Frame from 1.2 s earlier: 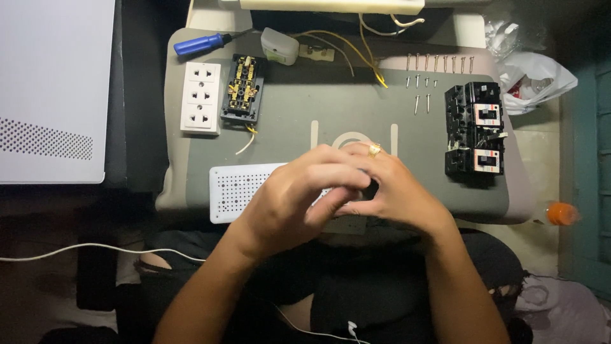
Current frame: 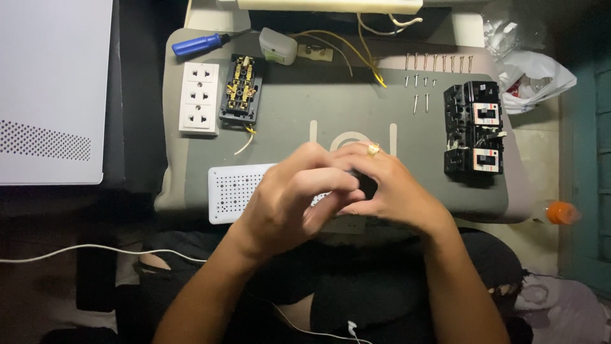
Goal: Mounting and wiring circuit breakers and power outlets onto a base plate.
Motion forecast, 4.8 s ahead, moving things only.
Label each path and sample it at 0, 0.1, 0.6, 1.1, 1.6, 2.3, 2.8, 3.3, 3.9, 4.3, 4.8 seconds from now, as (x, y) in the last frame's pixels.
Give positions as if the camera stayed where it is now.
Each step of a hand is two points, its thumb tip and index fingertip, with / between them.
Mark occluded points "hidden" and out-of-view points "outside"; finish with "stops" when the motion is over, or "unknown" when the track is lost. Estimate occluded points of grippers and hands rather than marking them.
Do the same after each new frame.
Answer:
black-handled screwdriver: (357, 182) (354, 180) (350, 178) (337, 175) (299, 176) (289, 150) (297, 152) stops
small silver screw: hidden hidden hidden hidden hidden hidden (341, 184) (353, 169) (435, 94) (436, 105) (429, 107)
left hand: (358, 196)/(349, 179) (362, 200)/(344, 177) (359, 194)/(345, 184) (354, 189)/(325, 170) (321, 192)/(268, 166) (293, 126)/(280, 91) (302, 129)/(290, 100) stops
right hand: (346, 212)/(333, 172) (344, 210)/(330, 168) (340, 210)/(328, 171) (347, 194)/(351, 168) (347, 179)/(350, 171) (348, 182)/(351, 180) (345, 189)/(351, 184) (360, 175)/(371, 167) (446, 102)/(448, 97) (446, 114)/(450, 103) (437, 111)/(442, 106)

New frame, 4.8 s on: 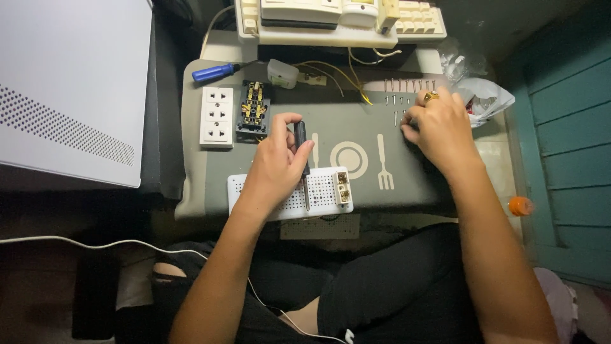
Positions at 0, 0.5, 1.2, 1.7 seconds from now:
small silver screw: (402, 124) (391, 136) (387, 114) (388, 116)
right hand: (408, 127)/(412, 123) (399, 138)/(401, 133) (388, 116)/(396, 119) (399, 120)/(409, 121)

